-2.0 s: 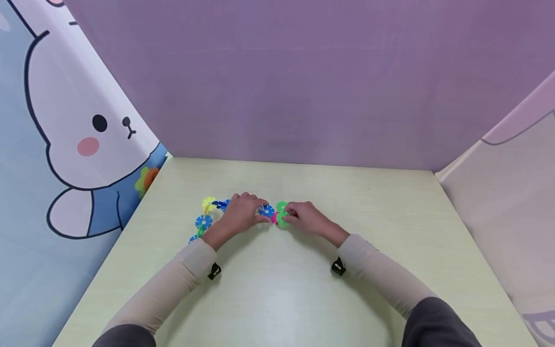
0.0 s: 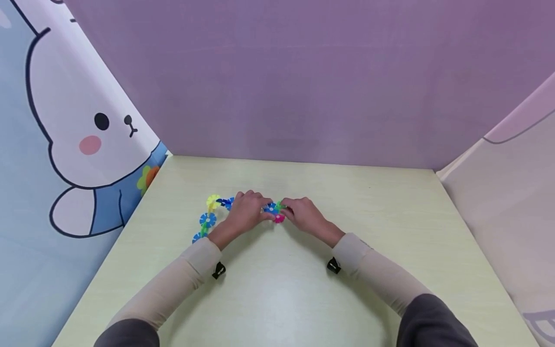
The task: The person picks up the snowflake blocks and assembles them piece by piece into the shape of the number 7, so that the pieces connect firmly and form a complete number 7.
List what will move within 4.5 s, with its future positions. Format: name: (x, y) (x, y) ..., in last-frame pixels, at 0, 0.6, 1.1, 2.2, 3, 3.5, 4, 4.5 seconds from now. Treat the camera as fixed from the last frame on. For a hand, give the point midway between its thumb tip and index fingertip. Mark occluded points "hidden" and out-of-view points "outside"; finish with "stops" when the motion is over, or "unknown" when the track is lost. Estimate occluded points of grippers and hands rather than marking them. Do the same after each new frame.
green snowflake block: (278, 207) (278, 210) (275, 213) (271, 216) (273, 218) (275, 216) stops
left hand: (272, 211) (270, 214) (266, 214) (260, 218) (262, 219) (265, 217) stops

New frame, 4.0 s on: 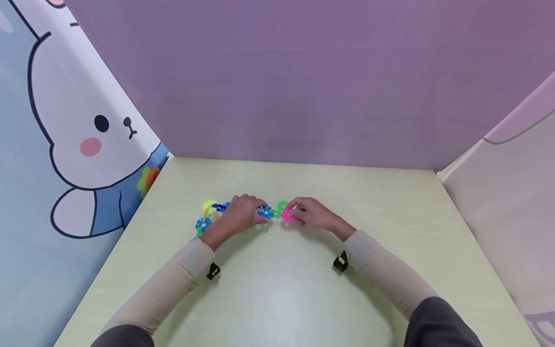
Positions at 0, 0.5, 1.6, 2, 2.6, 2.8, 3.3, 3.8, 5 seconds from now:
multicolored snowflake block chain: (225, 207) (226, 206) (228, 200) (228, 200) (227, 201) (225, 201) (215, 202) stops
green snowflake block: (276, 213) (276, 211) (276, 206) (276, 206) (276, 208) (275, 207) (266, 206) stops
pink snowflake block: (289, 215) (288, 214) (287, 210) (285, 210) (285, 212) (284, 211) (275, 209) stops
left hand: (266, 215) (267, 213) (270, 208) (280, 209) (283, 213) (282, 212) (272, 211) stops

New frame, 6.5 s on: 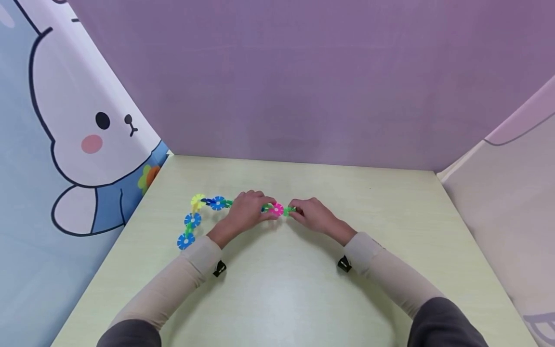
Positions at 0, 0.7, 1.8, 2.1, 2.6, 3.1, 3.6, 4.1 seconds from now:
multicolored snowflake block chain: (218, 203) (221, 200) (234, 191) (241, 187) (258, 180) (262, 185) (271, 187) (289, 190)
green snowflake block: (269, 206) (272, 208) (281, 201) (287, 200) (299, 199) (302, 204) (304, 216) (305, 230)
pink snowflake block: (277, 209) (280, 210) (290, 205) (296, 204) (307, 204) (311, 209) (311, 224) (308, 241)
green snowflake block: (289, 210) (290, 210) (300, 204) (306, 204) (318, 207) (321, 212) (321, 228) (314, 250)
left hand: (275, 212) (278, 211) (284, 199) (268, 186) (237, 180) (233, 188) (242, 181) (265, 177)
right hand: (287, 215) (287, 214) (297, 209) (303, 209) (314, 212) (318, 217) (315, 231) (308, 255)

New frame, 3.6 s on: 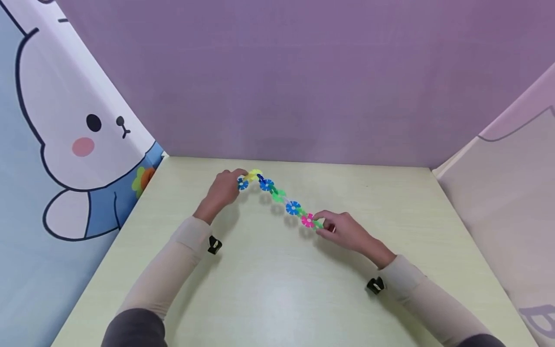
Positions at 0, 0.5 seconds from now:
multicolored snowflake block chain: (267, 185) (285, 188)
green snowflake block: (301, 213) (303, 228)
pink snowflake block: (309, 221) (305, 238)
green snowflake block: (318, 225) (312, 247)
left hand: (238, 180) (261, 175)
right hand: (313, 228) (306, 252)

